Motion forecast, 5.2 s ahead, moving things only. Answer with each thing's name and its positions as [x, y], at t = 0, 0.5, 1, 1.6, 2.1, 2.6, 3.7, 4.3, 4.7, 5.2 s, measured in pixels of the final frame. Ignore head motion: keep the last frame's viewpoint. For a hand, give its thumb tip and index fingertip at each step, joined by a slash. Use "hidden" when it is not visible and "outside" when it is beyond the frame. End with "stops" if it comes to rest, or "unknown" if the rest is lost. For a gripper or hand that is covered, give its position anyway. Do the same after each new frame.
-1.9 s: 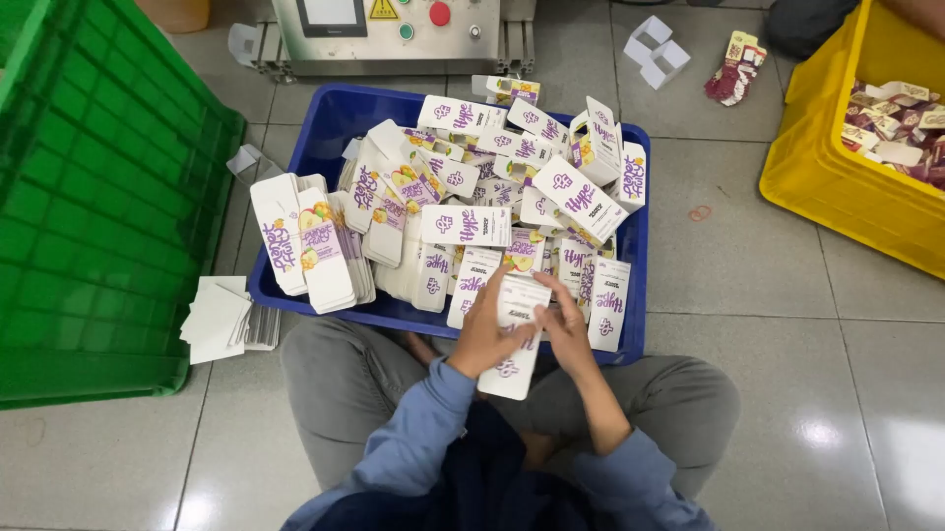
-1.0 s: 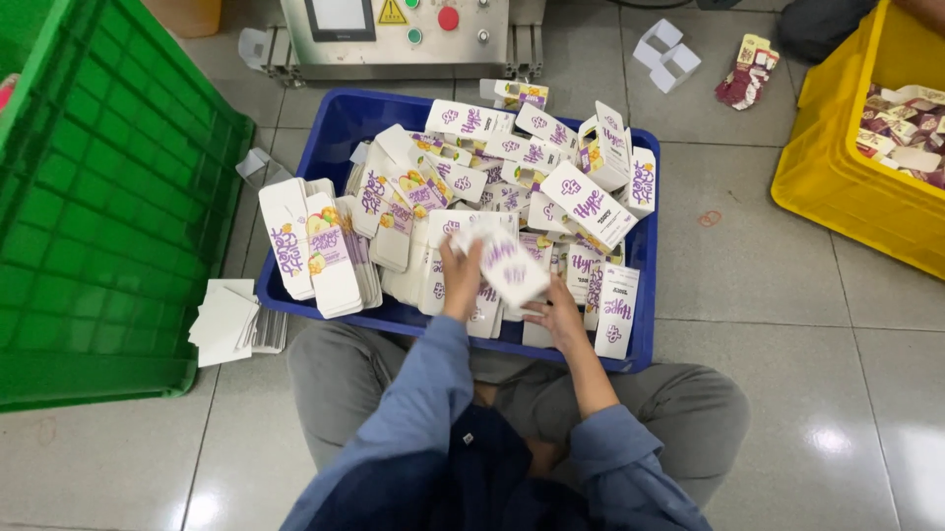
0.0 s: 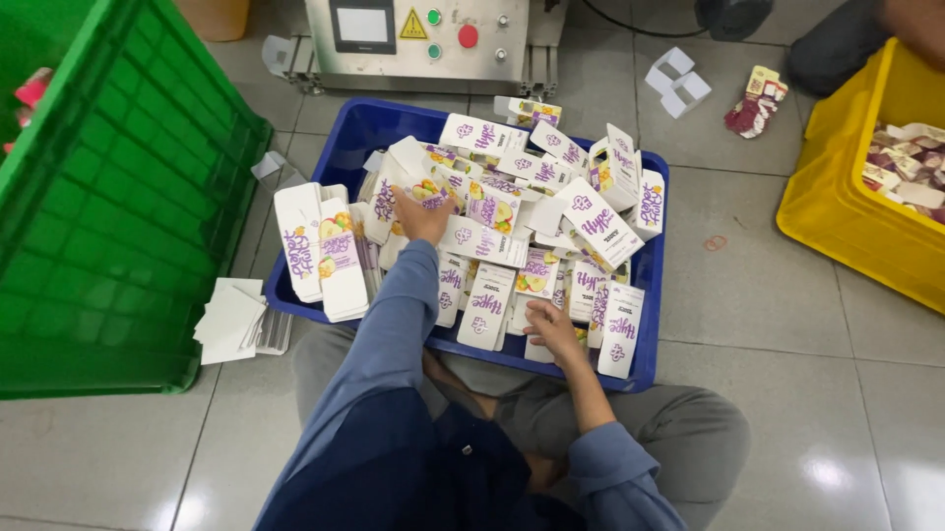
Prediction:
white and purple Hype carton: [484, 243] [484, 243] [484, 243] [484, 243] [464, 260] [437, 261] [476, 259] stops
white and purple Hype carton: [486, 307] [486, 307] [486, 307] [496, 298] [493, 314] [490, 313] [558, 298] [534, 281] [530, 288] [529, 289]
white and purple fruit-print carton: [424, 187] [454, 195] stops
left hand: [455, 200]/[393, 185] [408, 214]/[392, 179] [455, 275]/[439, 251] [525, 297]/[496, 284] [460, 284]/[441, 248] [445, 283]/[418, 245] [530, 319]/[533, 308] [519, 294]/[484, 275] [555, 325]/[503, 276] [557, 332]/[506, 276]
right hand: [526, 313]/[528, 305] [522, 323]/[548, 295] [516, 327]/[526, 320] [524, 334]/[511, 294] [512, 321]/[491, 311] [507, 345]/[472, 309] [576, 288]/[577, 281] [546, 305]/[552, 286] [539, 310]/[538, 296] [536, 314]/[536, 303]

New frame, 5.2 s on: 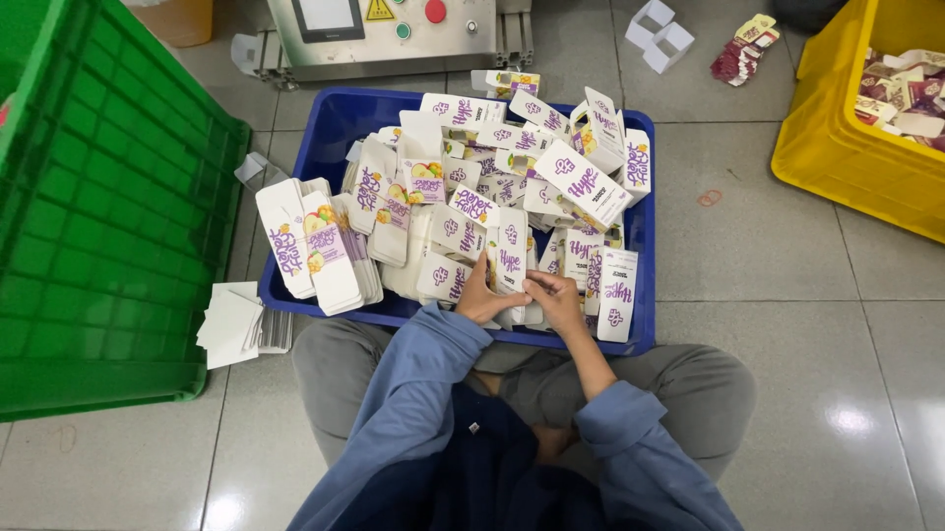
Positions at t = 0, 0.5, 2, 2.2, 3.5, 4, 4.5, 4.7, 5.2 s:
white and purple Hype carton: [508, 257] [482, 281] [494, 288] [496, 286] [514, 301] [519, 324] [516, 334] stops
white and purple Hype carton: hidden [542, 243] [557, 257] stops
left hand: [544, 298]/[490, 249] [485, 274]/[483, 253] [457, 257]/[486, 258] [475, 259]/[497, 262] [523, 300]/[487, 238] [527, 298]/[509, 279] [525, 300]/[488, 256] [526, 308]/[492, 254] [522, 301]/[506, 259]
right hand: [525, 283]/[525, 273] [566, 267]/[560, 260] [546, 300]/[543, 263] [534, 302]/[513, 272] [532, 285]/[544, 240] [541, 280]/[540, 295] [542, 274]/[540, 280] [541, 270]/[531, 265] [529, 278]/[525, 266]

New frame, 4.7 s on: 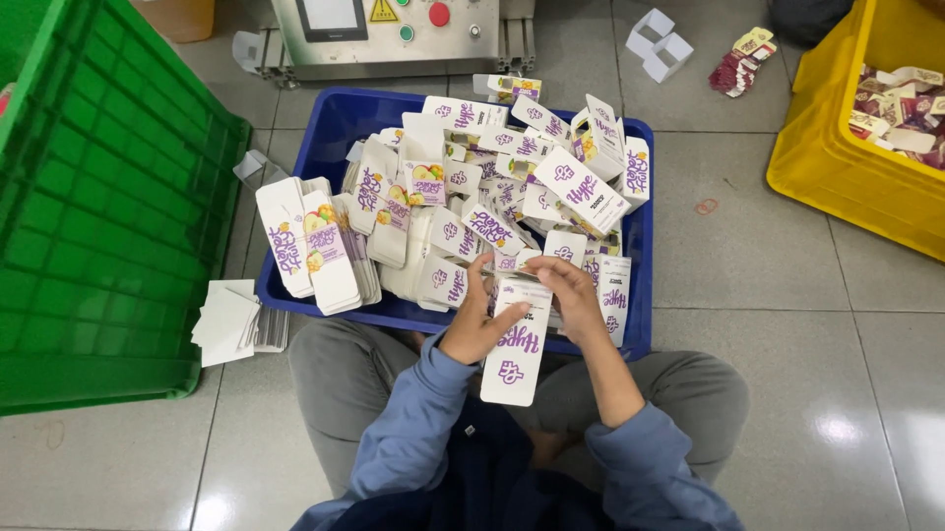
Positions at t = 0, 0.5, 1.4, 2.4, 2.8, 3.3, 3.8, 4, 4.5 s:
white and purple Hype carton: [515, 339] [513, 340] [508, 333] [516, 338] [515, 338] [440, 215] [427, 192] stops
white and purple Hype carton: [563, 255] [563, 255] [563, 255] [563, 255] [563, 255] [563, 255] [550, 261] [540, 258] [531, 256]
left hand: [526, 308]/[492, 255] [522, 301]/[506, 260] [506, 289]/[506, 267] [514, 284]/[505, 276] [512, 288]/[504, 280] [403, 190]/[378, 189] [472, 265]/[465, 250] [507, 294]/[494, 264] [542, 306]/[494, 251]
right hand: [541, 272]/[530, 266] [529, 279]/[524, 268] [517, 295]/[525, 271] [528, 285]/[525, 275] [529, 287]/[531, 280] [550, 284]/[561, 267] [515, 292]/[576, 247] [546, 271]/[553, 262] [535, 292]/[538, 272]

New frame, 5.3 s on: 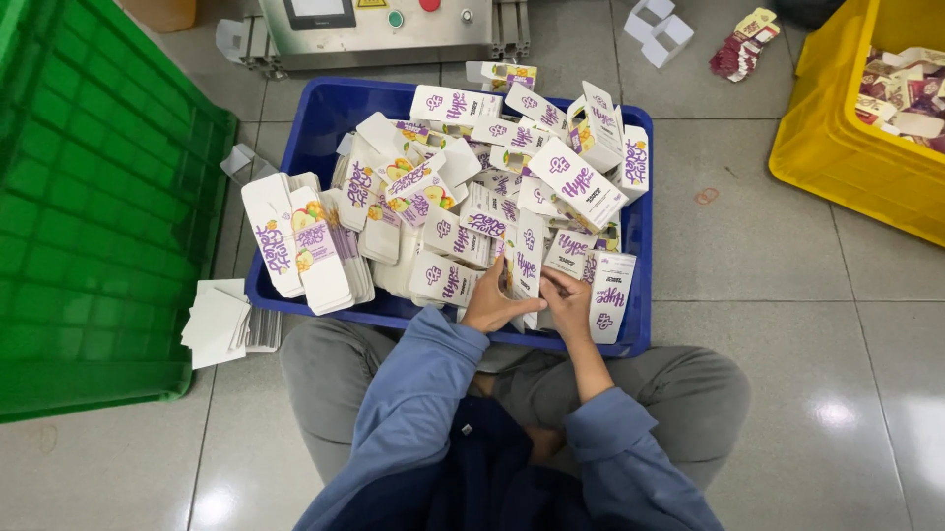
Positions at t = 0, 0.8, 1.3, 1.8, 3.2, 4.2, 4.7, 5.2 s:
white and purple Hype carton: [526, 261] [528, 258] [524, 256] [524, 255] [505, 268] [497, 284] [494, 276] [510, 289]
left hand: [556, 302]/[509, 253] [557, 298]/[501, 249] [549, 297]/[495, 249] [544, 297]/[494, 247] [513, 284]/[502, 280] [465, 252]/[496, 256] [488, 260]/[489, 279] [424, 249]/[478, 249]
right hand: [541, 280]/[539, 267] [542, 284]/[538, 274] [542, 285]/[538, 274] [542, 286]/[538, 275] [530, 283]/[529, 283] [539, 283]/[543, 258] [524, 292]/[542, 261] [567, 278]/[559, 287]

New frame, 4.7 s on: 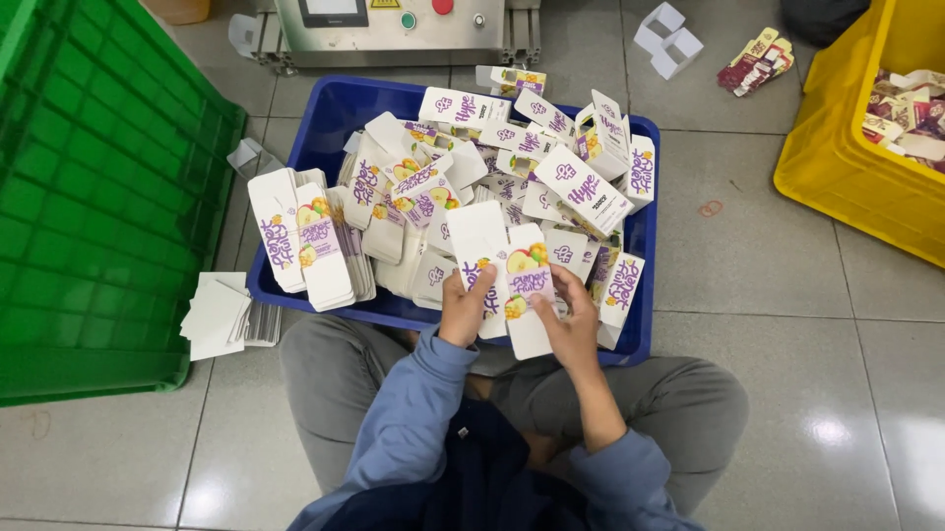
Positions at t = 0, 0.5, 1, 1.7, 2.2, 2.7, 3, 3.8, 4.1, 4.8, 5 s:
white and purple Hype carton: [506, 280] [525, 293] [516, 279] [518, 293] [528, 319] [530, 332] [523, 329] [526, 318] stops
left hand: [494, 265]/[495, 284] [431, 251]/[484, 254] [523, 294]/[506, 288] [498, 284]/[498, 262] [516, 305]/[512, 255] [518, 300]/[518, 281] [511, 293]/[485, 244] [540, 342]/[513, 264] [542, 341]/[516, 264] [540, 339]/[514, 262] [541, 341]/[522, 261]
right hand: [529, 298]/[548, 267] [574, 285]/[565, 294] [554, 291]/[559, 256] [536, 295]/[548, 254] [550, 290]/[544, 271] [547, 286]/[552, 293] [547, 277]/[569, 257] [555, 268]/[548, 260] [552, 271]/[550, 254] [558, 282]/[546, 266] [564, 283]/[548, 266]

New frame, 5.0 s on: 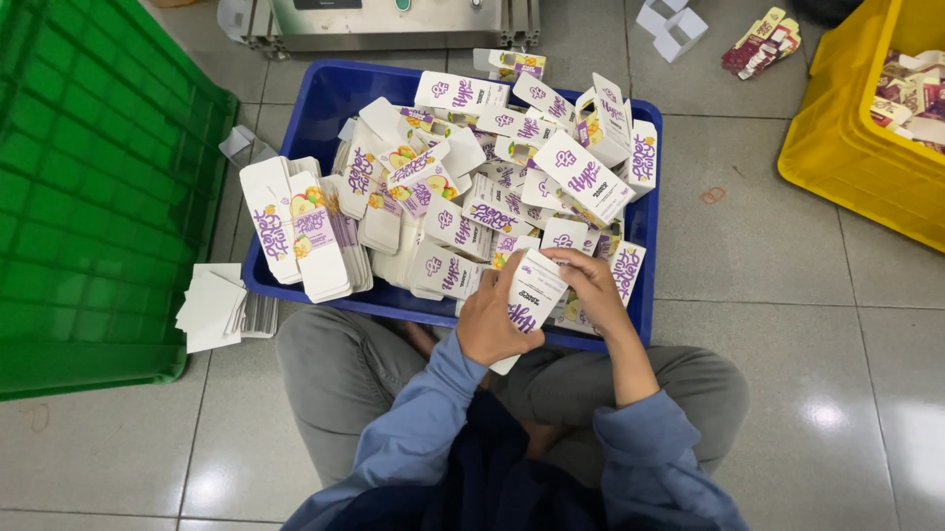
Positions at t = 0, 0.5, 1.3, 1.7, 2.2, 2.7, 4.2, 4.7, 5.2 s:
white and purple Hype carton: [526, 304] [530, 303] [501, 303] [375, 149] [367, 159] stops
white and purple Hype carton: [561, 245] [561, 245] [561, 245] [553, 260] [544, 257] [533, 256] [513, 274] [526, 265] [514, 274]
left hand: [537, 332]/[518, 251] [539, 337]/[521, 254] [533, 305]/[484, 245] [382, 163]/[333, 171] [508, 278]/[494, 242] [541, 294]/[494, 234] [515, 275]/[506, 259] [509, 261]/[504, 252] [507, 251]/[506, 262]
right hand: [561, 273]/[545, 255] [555, 272]/[542, 258] [551, 283]/[561, 246] [524, 304]/[528, 282] [544, 264]/[568, 247] [528, 276]/[539, 259] [536, 272]/[537, 250] [543, 265]/[552, 244] [527, 288]/[525, 248]

